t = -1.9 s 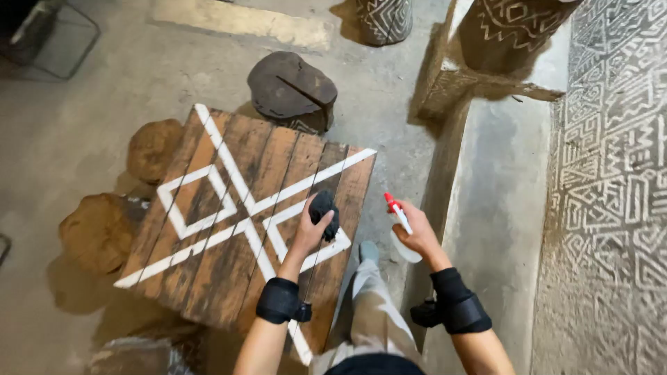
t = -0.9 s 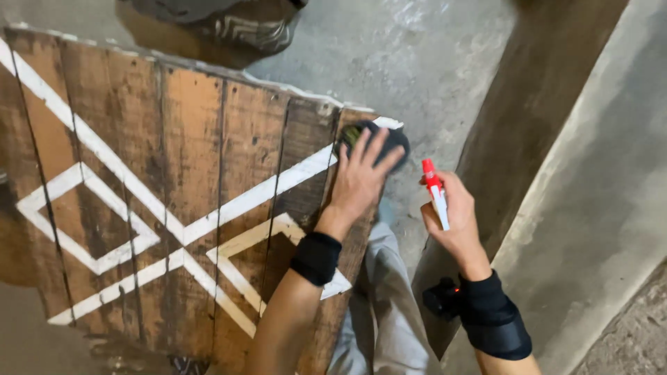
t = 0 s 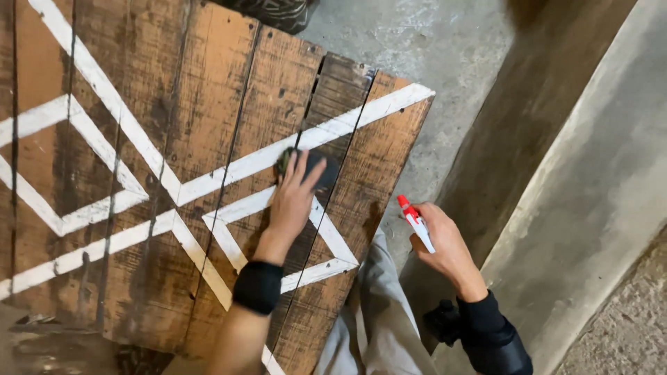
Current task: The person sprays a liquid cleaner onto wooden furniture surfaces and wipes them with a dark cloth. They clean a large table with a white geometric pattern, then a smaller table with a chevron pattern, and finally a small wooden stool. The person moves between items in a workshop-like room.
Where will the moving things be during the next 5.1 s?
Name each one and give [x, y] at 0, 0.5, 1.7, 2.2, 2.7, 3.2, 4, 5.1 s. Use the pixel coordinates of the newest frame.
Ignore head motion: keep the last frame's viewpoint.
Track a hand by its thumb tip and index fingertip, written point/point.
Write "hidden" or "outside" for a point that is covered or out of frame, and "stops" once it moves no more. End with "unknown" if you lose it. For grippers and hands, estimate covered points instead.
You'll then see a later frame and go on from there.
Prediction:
dark cloth: [311, 171] [368, 189] [324, 227] [347, 205] [373, 187] [294, 294] [293, 295] outside
white spray bottle with red nozzle: [419, 229] [434, 229] [392, 265] [409, 327] [426, 306] [376, 328] outside outside
left hand: [306, 188]/[324, 161] [345, 205]/[384, 192] [314, 251]/[340, 231] [351, 224]/[368, 202] [361, 201]/[387, 177] [282, 310]/[306, 289] [285, 308]/[303, 289] outside
right hand: [417, 236]/[413, 212] [429, 236]/[422, 214] [391, 273]/[386, 253] [404, 330]/[400, 311] [424, 310]/[421, 291] [376, 335]/[376, 323] outside outside

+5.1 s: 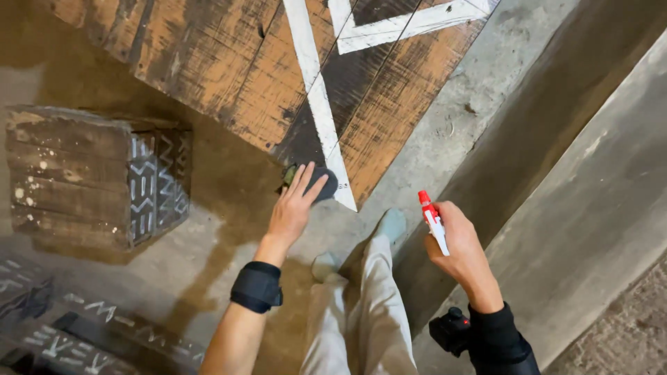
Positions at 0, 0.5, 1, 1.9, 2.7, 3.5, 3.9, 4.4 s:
dark cloth: [314, 182] [281, 156] [330, 134] [323, 85] outside outside outside outside
white spray bottle with red nozzle: [436, 228] [348, 236] [378, 204] [439, 79] outside outside outside outside
left hand: [309, 203]/[330, 179] [279, 171]/[292, 145] [328, 148]/[344, 121] [337, 103]/[325, 65] outside outside outside outside
right hand: [434, 233]/[432, 215] [350, 241]/[346, 227] [376, 213]/[377, 193] [440, 85]/[438, 68] outside outside outside outside

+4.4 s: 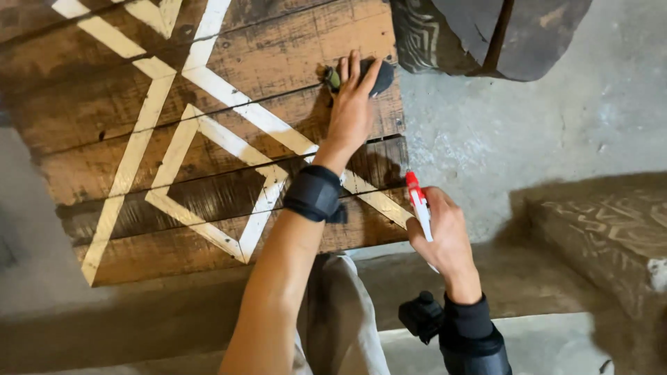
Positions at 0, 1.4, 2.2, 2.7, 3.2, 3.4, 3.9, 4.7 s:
dark cloth: [363, 77] [226, 104] [66, 175] [88, 190] [118, 179] [117, 160] [168, 78] [333, 6]
white spray bottle with red nozzle: [421, 214] [279, 215] [151, 243] [61, 250] [47, 253] [81, 233] [250, 173] [392, 142]
left hand: [363, 97]/[380, 57] [243, 125]/[248, 98] [75, 194]/[67, 166] [90, 209]/[91, 184] [119, 195]/[127, 172] [125, 176]/[124, 152] [187, 99]/[177, 60] [336, 32]/outside
right hand: [418, 219]/[420, 201] [274, 220]/[277, 206] [152, 246]/[147, 226] [64, 256]/[58, 236] [49, 261]/[44, 239] [83, 240]/[77, 219] [251, 178]/[249, 163] [387, 147]/[392, 125]

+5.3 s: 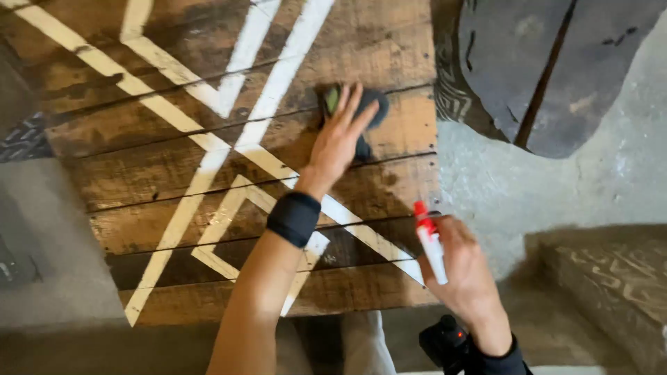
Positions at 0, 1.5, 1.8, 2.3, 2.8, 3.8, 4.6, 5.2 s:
dark cloth: [359, 108] [73, 176] [133, 159] [146, 183] [116, 231] [83, 179] [92, 181] [74, 159]
white spray bottle with red nozzle: [431, 247] [139, 281] [161, 286] [203, 285] [94, 283] [89, 215] [80, 201] [72, 197]
left hand: [338, 132]/[377, 103] [82, 187]/[84, 167] [149, 176]/[148, 152] [155, 201]/[164, 185] [121, 251]/[117, 225] [126, 198]/[101, 163] [126, 202]/[110, 163] [102, 182]/[99, 148]
right hand: [430, 255]/[434, 229] [139, 289]/[140, 272] [159, 293]/[159, 275] [200, 288]/[202, 270] [95, 288]/[84, 256] [97, 221]/[79, 195] [85, 208]/[75, 177] [66, 198]/[84, 174]

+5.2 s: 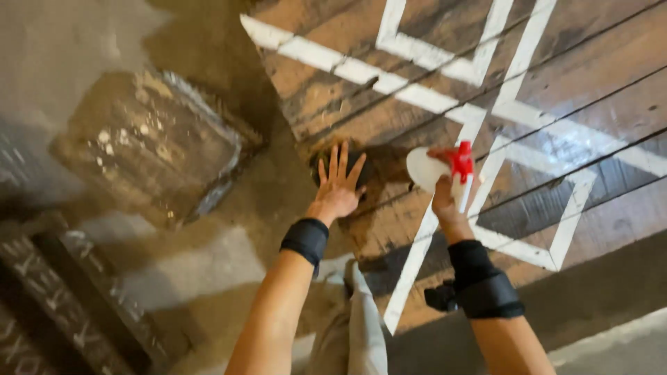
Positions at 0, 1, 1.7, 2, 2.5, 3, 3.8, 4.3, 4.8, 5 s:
dark cloth: [338, 167] [302, 153] [344, 142] [339, 149] [426, 97] [399, 107] outside outside outside outside
white spray bottle with red nozzle: [440, 170] [369, 206] [385, 195] [424, 174] [461, 166] [464, 139] [628, 76] [651, 61] [645, 62] [646, 58]
left hand: [365, 181]/[363, 148] [299, 169]/[307, 141] [337, 156]/[360, 139] [330, 166]/[362, 154] [411, 106]/[451, 101] [383, 119]/[423, 111] [585, 10]/outside outside outside/[652, 2] outside
right hand: [445, 169]/[441, 146] [372, 210]/[376, 177] [378, 200]/[378, 179] [417, 176]/[421, 158] [461, 170]/[471, 152] [459, 143]/[471, 128] [627, 81]/[664, 63] [652, 60]/outside [642, 64]/[664, 60] [647, 61]/outside

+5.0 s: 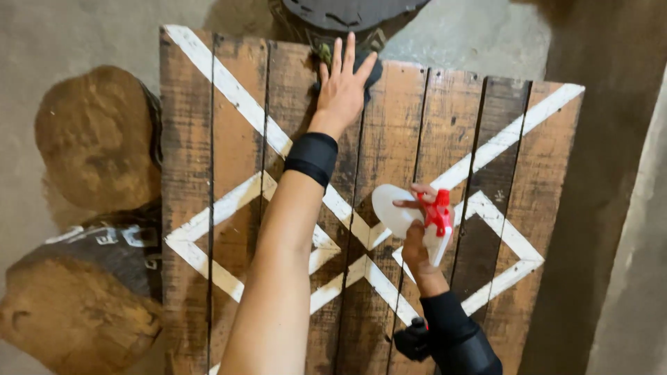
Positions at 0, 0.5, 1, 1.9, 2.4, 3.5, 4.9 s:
dark cloth: [351, 68] [349, 182] [332, 324] [333, 298] [343, 94] [275, 195] [311, 69]
white spray bottle with red nozzle: [413, 215] [418, 213] [406, 342] [403, 339] [407, 240] [392, 238] [391, 157]
left hand: [350, 82]/[374, 53] [350, 203]/[371, 175] [333, 345]/[353, 320] [335, 307]/[351, 285] [345, 108]/[362, 75] [269, 216]/[296, 185] [302, 89]/[340, 66]
right hand: [415, 217]/[426, 197] [424, 212]/[434, 190] [411, 338]/[416, 321] [402, 336]/[409, 313] [406, 243]/[415, 218] [385, 223]/[379, 202] [395, 152]/[403, 129]

